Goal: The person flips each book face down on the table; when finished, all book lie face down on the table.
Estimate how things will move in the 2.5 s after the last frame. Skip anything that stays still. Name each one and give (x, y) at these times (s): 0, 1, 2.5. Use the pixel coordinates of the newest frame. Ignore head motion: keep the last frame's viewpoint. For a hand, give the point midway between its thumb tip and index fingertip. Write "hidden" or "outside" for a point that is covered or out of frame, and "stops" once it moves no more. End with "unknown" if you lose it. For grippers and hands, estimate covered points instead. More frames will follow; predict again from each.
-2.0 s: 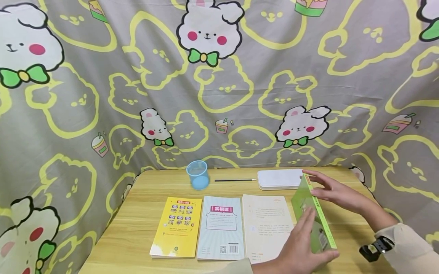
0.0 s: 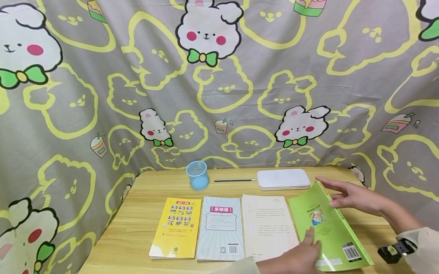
right hand: (326, 191) (332, 196) (331, 205)

